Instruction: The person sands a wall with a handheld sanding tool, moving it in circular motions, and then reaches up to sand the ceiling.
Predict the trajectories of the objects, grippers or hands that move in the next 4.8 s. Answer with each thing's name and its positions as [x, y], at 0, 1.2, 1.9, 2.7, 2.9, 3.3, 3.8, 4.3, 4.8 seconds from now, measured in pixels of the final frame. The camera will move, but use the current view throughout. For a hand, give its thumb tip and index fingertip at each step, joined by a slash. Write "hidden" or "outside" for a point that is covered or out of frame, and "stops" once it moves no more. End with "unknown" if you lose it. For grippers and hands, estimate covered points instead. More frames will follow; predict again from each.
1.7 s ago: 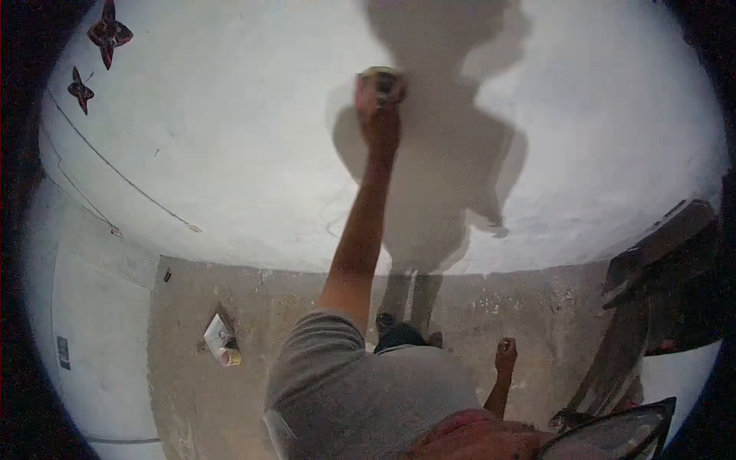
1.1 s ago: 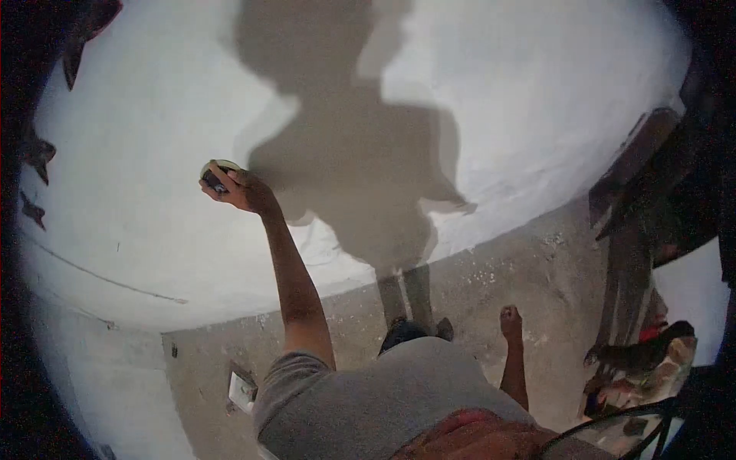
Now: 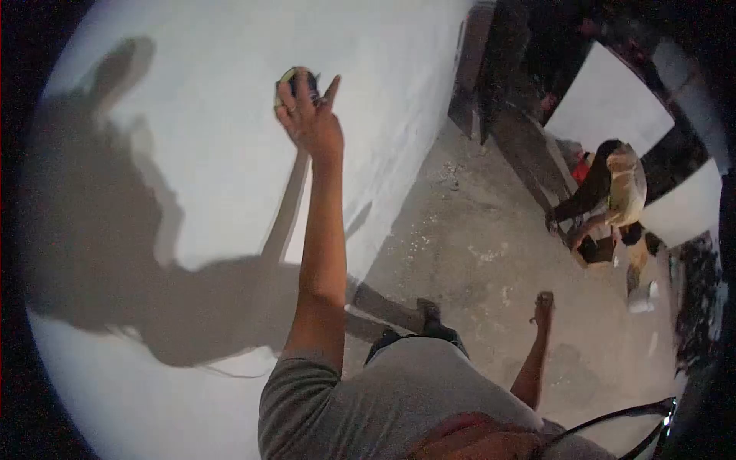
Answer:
round black and yellow sanding pad: [298, 87] [122, 417] [94, 313] [348, 18] [357, 30] [217, 204] hidden hidden hidden
left hand: [319, 102]/[338, 76] [133, 406]/[120, 427] [122, 306]/[78, 335] [352, 48]/[382, 3] [361, 64]/[391, 14] [260, 212]/[198, 190] unknown
right hand: [538, 298]/[540, 295] [466, 315]/[470, 311] [478, 303]/[479, 302] [514, 309]/[511, 312] [512, 300]/[511, 305] [512, 320]/[505, 318] [541, 282]/[541, 280] [601, 260]/[608, 265] [581, 273]/[588, 265]

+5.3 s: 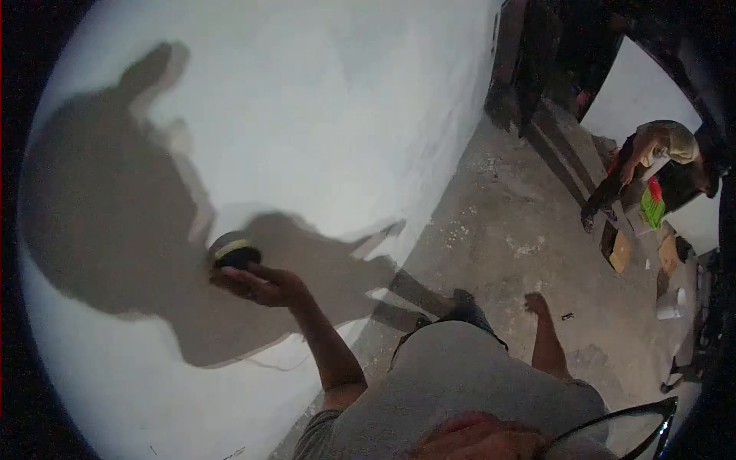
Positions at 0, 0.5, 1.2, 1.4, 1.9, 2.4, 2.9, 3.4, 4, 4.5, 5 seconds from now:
round black and yellow sanding pad: [235, 253] [410, 207] [447, 211] [437, 222] [415, 207] [376, 96] [383, 13] [391, 1] [667, 142] [691, 175] [500, 39]
left hand: [255, 266]/[222, 269] [412, 224]/[432, 219] [446, 230]/[440, 193] [435, 240]/[433, 204] [420, 220]/[408, 186] [354, 212]/[348, 198] [436, 148]/[436, 139] [409, 163]/[407, 155] [434, 148]/[432, 138] [441, 154]/[432, 145] [377, 172]/[353, 142]
right hand: [523, 299]/[523, 296] [468, 236]/[467, 216] [450, 233]/[449, 221] [440, 240]/[440, 229] [424, 221]/[423, 208] [394, 99]/[399, 111] [397, 16]/[406, 26] [415, 5]/[414, 13] [657, 134]/[654, 139] [682, 176]/[677, 174] [514, 36]/[503, 40]

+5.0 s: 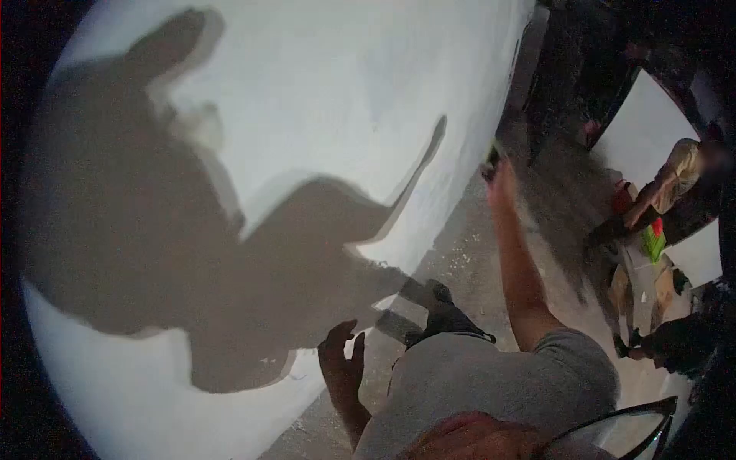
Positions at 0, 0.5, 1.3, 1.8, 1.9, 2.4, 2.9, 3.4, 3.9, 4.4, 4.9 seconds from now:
round black and yellow sanding pad: [493, 159] [428, 94] [423, 67] outside outside [447, 144] [455, 221] [431, 179] [450, 141] [468, 136] [474, 126]
left hand: [362, 338]/[354, 326] [340, 370]/[337, 363] [313, 363]/[313, 361] [282, 262]/[283, 253] [294, 215]/[294, 206] [436, 280]/[437, 277] [448, 303]/[448, 303] [416, 264]/[416, 261] [431, 211]/[431, 208] [455, 210]/[456, 206] [470, 199]/[469, 197]
right hand: [506, 159]/[498, 156] [452, 96]/[450, 84] [441, 70]/[438, 65] outside outside [456, 146]/[456, 138] [459, 223]/[459, 216] [440, 179]/[437, 179] [458, 141]/[455, 142] [475, 137]/[471, 136] [483, 126]/[479, 125]

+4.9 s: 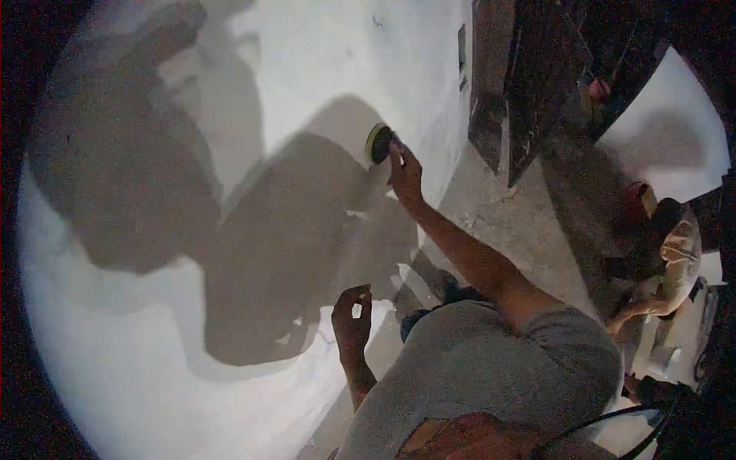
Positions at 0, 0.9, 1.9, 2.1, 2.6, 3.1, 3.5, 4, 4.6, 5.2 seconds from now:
round black and yellow sanding pad: [379, 144] [367, 156] [411, 138] [407, 118] [404, 133] [401, 122] [373, 184] [355, 247] [321, 247] [298, 304]
left hand: [367, 295]/[365, 289] [370, 364]/[371, 360] [387, 337]/[385, 332] [382, 323]/[384, 320] [381, 334]/[382, 332] [382, 335]/[384, 333] [379, 349]/[380, 346] [366, 394]/[368, 390] [364, 403]/[365, 399] [359, 400]/[362, 397]
right hand: [395, 140]/[393, 140] [382, 152]/[385, 140] [422, 136]/[416, 142] [418, 125]/[413, 130] [416, 135]/[409, 143] [415, 127]/[407, 126] [383, 189]/[383, 178] [368, 255]/[362, 251] [337, 254]/[335, 243] [305, 308]/[311, 303]

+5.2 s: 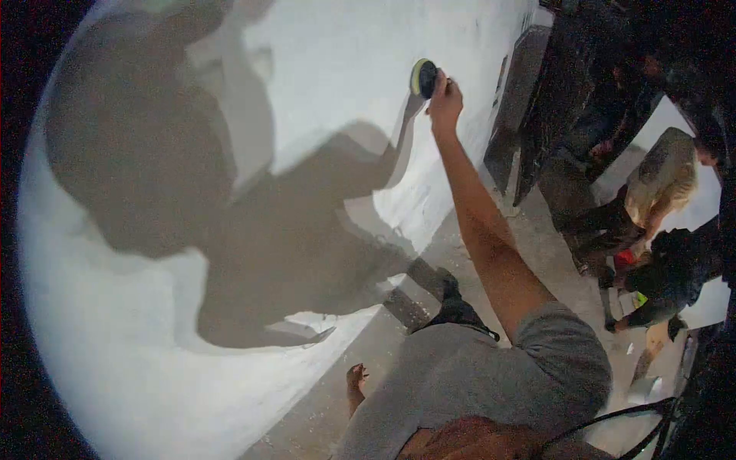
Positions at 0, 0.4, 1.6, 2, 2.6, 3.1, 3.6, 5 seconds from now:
round black and yellow sanding pad: [424, 79] [423, 53] [388, 86] [394, 80] [384, 24] outside outside [187, 282]
left hand: [359, 361]/[361, 362] [355, 348]/[356, 348] [353, 360]/[352, 356] [359, 365]/[362, 365] [365, 359]/[364, 358] [364, 364]/[363, 359] [371, 377]/[370, 371] [383, 418]/[386, 418]
right hand: [439, 74]/[433, 87] [421, 53]/[432, 61] [381, 86]/[403, 82] [385, 77]/[409, 74] [368, 29]/[404, 21] [370, 4]/[407, 1] [350, 0]/outside [197, 323]/[189, 241]

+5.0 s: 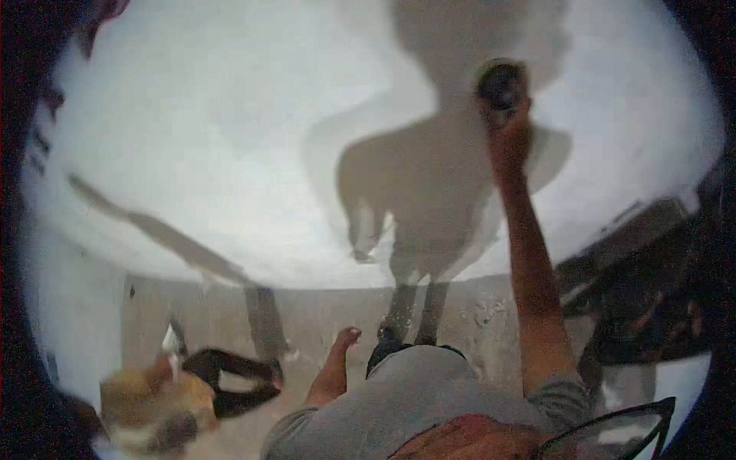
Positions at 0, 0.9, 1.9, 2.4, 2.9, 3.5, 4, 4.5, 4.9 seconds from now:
round black and yellow sanding pad: [501, 86] [413, 139] [259, 148] [239, 161] [242, 161] [264, 183] [245, 184] [241, 176] [188, 185]
left hand: [359, 327]/[360, 331] [350, 340]/[351, 337] [279, 299]/[280, 294] [276, 301]/[277, 297] [272, 304]/[273, 299] [274, 306]/[274, 299] [267, 306]/[269, 299] [245, 295]/[258, 293] [236, 274]/[226, 261]
right hand: [479, 100]/[520, 80] [396, 156]/[425, 131] [260, 167]/[260, 140] [241, 176]/[238, 153] [249, 183]/[246, 159] [259, 197]/[259, 174] [237, 199]/[248, 173] [234, 194]/[243, 170] [191, 202]/[185, 184]

